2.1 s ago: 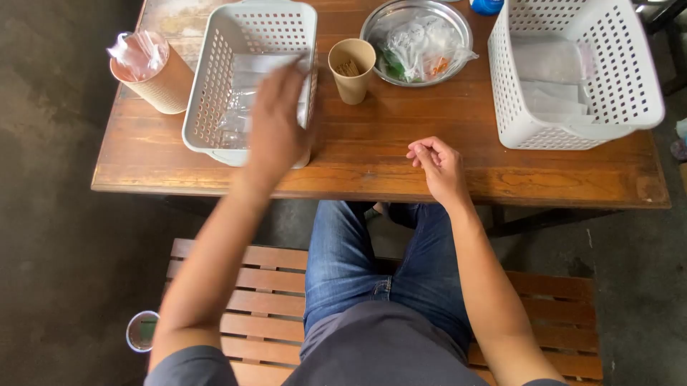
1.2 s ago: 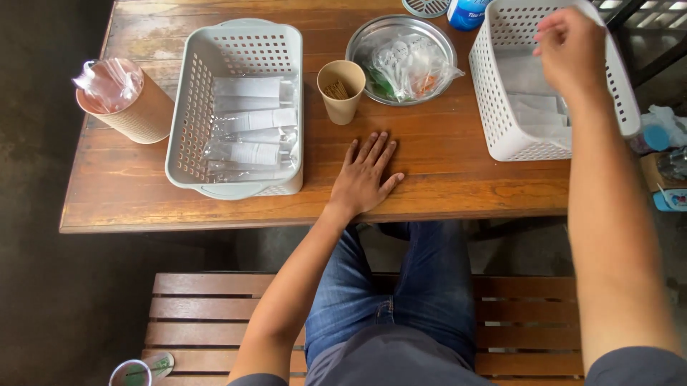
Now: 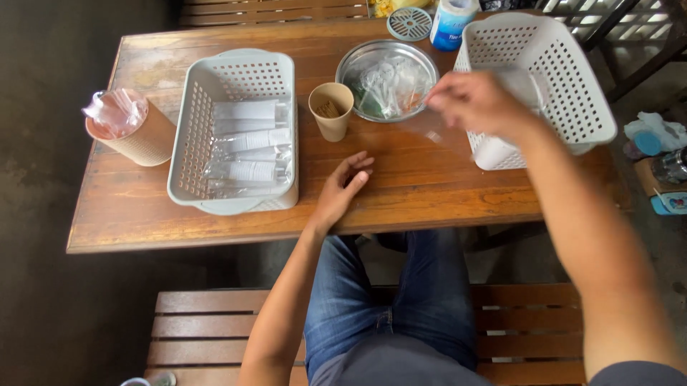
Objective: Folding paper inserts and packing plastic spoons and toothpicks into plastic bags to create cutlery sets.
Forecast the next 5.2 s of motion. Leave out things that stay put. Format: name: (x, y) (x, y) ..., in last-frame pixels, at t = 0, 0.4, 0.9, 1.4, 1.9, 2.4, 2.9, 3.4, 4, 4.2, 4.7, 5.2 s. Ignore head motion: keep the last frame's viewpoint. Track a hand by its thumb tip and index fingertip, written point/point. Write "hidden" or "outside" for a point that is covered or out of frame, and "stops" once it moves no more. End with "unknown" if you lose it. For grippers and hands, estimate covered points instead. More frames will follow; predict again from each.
clear plastic bag: (413, 124) (354, 185) (381, 185) (383, 182) (384, 178) (378, 174) (375, 180) (363, 182) (307, 163) (305, 183) stops
white paper sheet: hidden hidden hidden hidden (533, 134) (528, 116) (535, 68) (415, 147) (407, 168) (405, 170) (401, 178) (388, 186)
left hand: (365, 174)/(365, 153) (328, 180)/(331, 181) (385, 189)/(366, 146) (377, 175)/(377, 180) (378, 178)/(381, 178) (370, 171)/(372, 158) (368, 171)/(368, 151) (362, 177)/(363, 174) (353, 177)/(316, 160) (383, 176)/(355, 147) (378, 171)/(378, 173) (360, 211)/(370, 197)
right hand: (432, 101)/(429, 106) (388, 196)/(380, 175) (396, 180)/(399, 163) (465, 124)/(457, 119) (512, 134)/(509, 131) (534, 110)/(534, 107) (580, 47)/(583, 59) (443, 140)/(440, 143) (432, 163)/(430, 169) (429, 165)/(427, 171) (417, 170)/(418, 171) (411, 196)/(407, 193)

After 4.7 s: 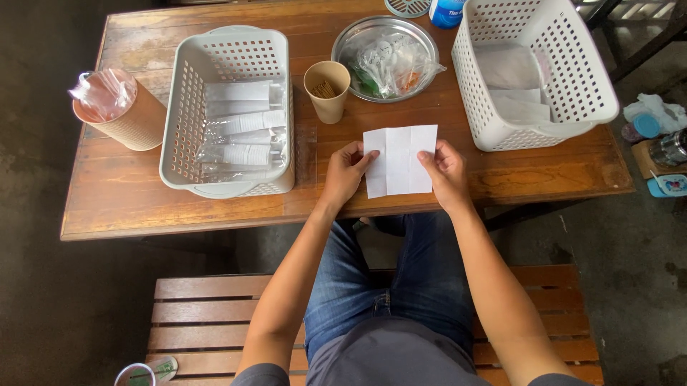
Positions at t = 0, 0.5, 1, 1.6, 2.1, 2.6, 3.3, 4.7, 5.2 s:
white paper sheet: (400, 161) (388, 168) (378, 169) (380, 168) (380, 168) (379, 174) (383, 197) (383, 188) (386, 189)
left hand: (377, 153)/(377, 156) (359, 193)/(369, 179) (365, 195)/(368, 185) (358, 177)/(348, 180) (352, 179)/(349, 153) (394, 220)/(387, 183) (370, 219)/(376, 199) (360, 188)/(348, 175) (409, 222)/(405, 185)
right hand: (417, 152)/(418, 152) (411, 178)/(407, 175) (403, 189)/(398, 187) (403, 174)/(415, 184) (402, 175)/(414, 171) (390, 212)/(391, 182) (405, 216)/(401, 202) (412, 191)/(421, 197) (414, 196)/(423, 196)

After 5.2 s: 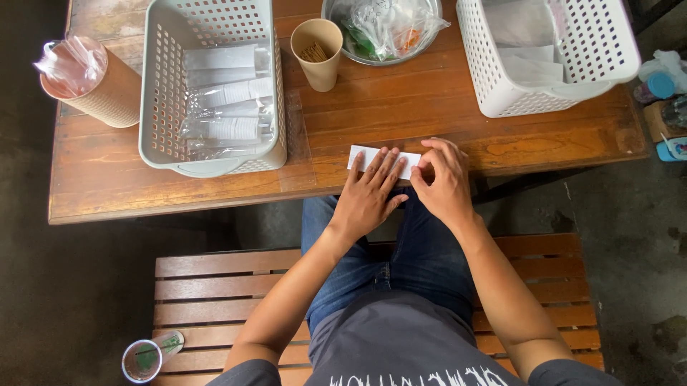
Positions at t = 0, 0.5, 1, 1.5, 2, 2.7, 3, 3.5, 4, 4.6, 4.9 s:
clear plastic bag: (296, 138) (296, 138) (296, 138) (296, 138) (296, 138) (344, 183) (360, 194) (366, 190) (369, 195) (358, 167) (349, 134)
white paper sheet: (384, 163) (384, 161) (384, 160) (382, 161) (386, 168) (411, 164) (418, 160) (391, 163) (391, 176) (384, 134) (403, 125)
left hand: (409, 198)/(405, 158) (385, 199)/(372, 147) (378, 199)/(374, 149) (365, 196)/(356, 156) (358, 207)/(335, 165) (348, 200)/(342, 194) (366, 196)/(360, 185) (372, 170)/(380, 179) (391, 187)/(380, 190) (362, 136)/(359, 144) (323, 120)/(314, 93)
right hand: (414, 169)/(424, 170) (389, 186)/(398, 153) (372, 188)/(384, 151) (385, 192)/(399, 155) (386, 193)/(403, 163) (408, 180)/(411, 174) (409, 179)/(417, 168) (391, 182)/(398, 173) (405, 163)/(400, 169) (399, 145)/(399, 137) (419, 128)/(422, 127)

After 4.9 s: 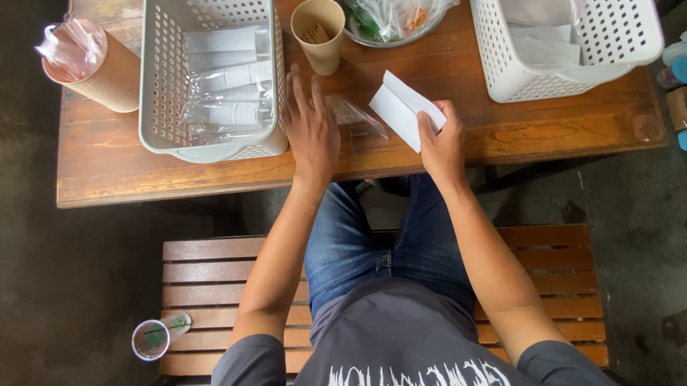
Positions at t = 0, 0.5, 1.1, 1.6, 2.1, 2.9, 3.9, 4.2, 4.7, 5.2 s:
clear plastic bag: (350, 120) (318, 127) stops
left hand: (325, 106)/(315, 78) (389, 125)/(390, 105) (398, 139)/(393, 111) (394, 143)/(394, 128) (387, 140)/(376, 141) (383, 131)/(368, 141) (431, 169)/(427, 129) (432, 169)/(426, 128) (433, 167)/(428, 128) (418, 180)/(399, 125)
right hand: (423, 113)/(427, 112) (431, 105)/(430, 102) (420, 135)/(424, 100) (427, 136)/(426, 127) (427, 142)/(430, 142) (431, 129)/(446, 138) (431, 130)/(447, 137) (431, 128)/(446, 137) (433, 127)/(448, 135) (417, 158)/(427, 127)

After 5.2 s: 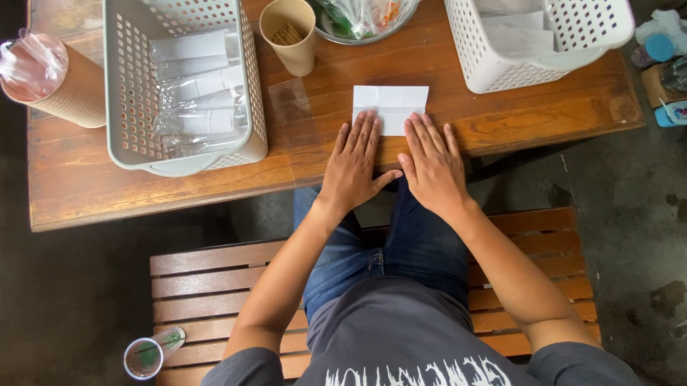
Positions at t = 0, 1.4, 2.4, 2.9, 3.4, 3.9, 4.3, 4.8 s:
white paper sheet: (390, 110) (389, 141) (390, 141) (388, 140) (388, 139) (386, 139) (388, 140) (393, 163)
left hand: (401, 176)/(378, 122) (367, 140)/(350, 152) (402, 175)/(374, 129) (379, 171)/(370, 130) (374, 183)/(363, 133) (395, 175)/(400, 127) (377, 191)/(366, 136) (312, 205)/(305, 155)
right hand: (398, 154)/(406, 122) (414, 139)/(429, 151) (424, 137)/(431, 117) (381, 160)/(387, 128) (389, 156)/(400, 118) (394, 168)/(403, 133) (391, 169)/(402, 133) (404, 174)/(400, 146)

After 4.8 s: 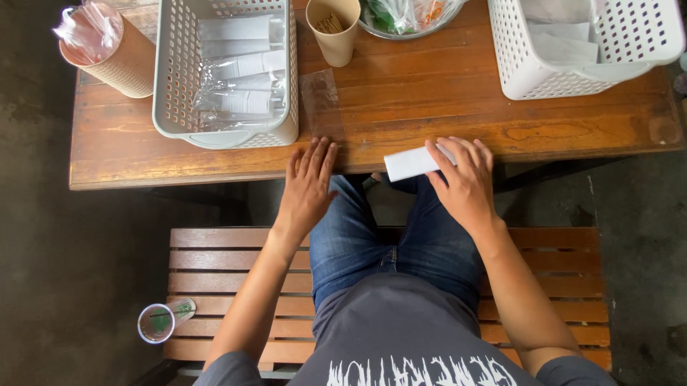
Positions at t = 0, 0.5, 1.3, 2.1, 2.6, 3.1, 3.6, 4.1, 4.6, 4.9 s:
clear plastic bag: (322, 118) (347, 133) (396, 155) (391, 194) (399, 178) (398, 187) (388, 193) (390, 196) (388, 201) (385, 201)
white paper sheet: (420, 161) (468, 160) (490, 130) (443, 129) (451, 116) (436, 121) (419, 129) (423, 121) (420, 149) (415, 160)
left hand: (334, 195)/(334, 144) (361, 141)/(346, 127) (413, 158)/(405, 155) (427, 175)/(419, 170) (412, 178)/(413, 177) (418, 182)/(418, 177) (413, 177)/(415, 173) (415, 169)/(416, 177) (399, 168)/(402, 183) (397, 165)/(398, 189)
right hand: (429, 174)/(429, 145) (465, 173)/(470, 168) (471, 140)/(486, 131) (436, 144)/(443, 142) (437, 146)/(448, 142) (427, 156)/(433, 158) (433, 152)/(432, 161) (427, 146)/(419, 152) (422, 166)/(425, 163) (418, 169)/(425, 171)

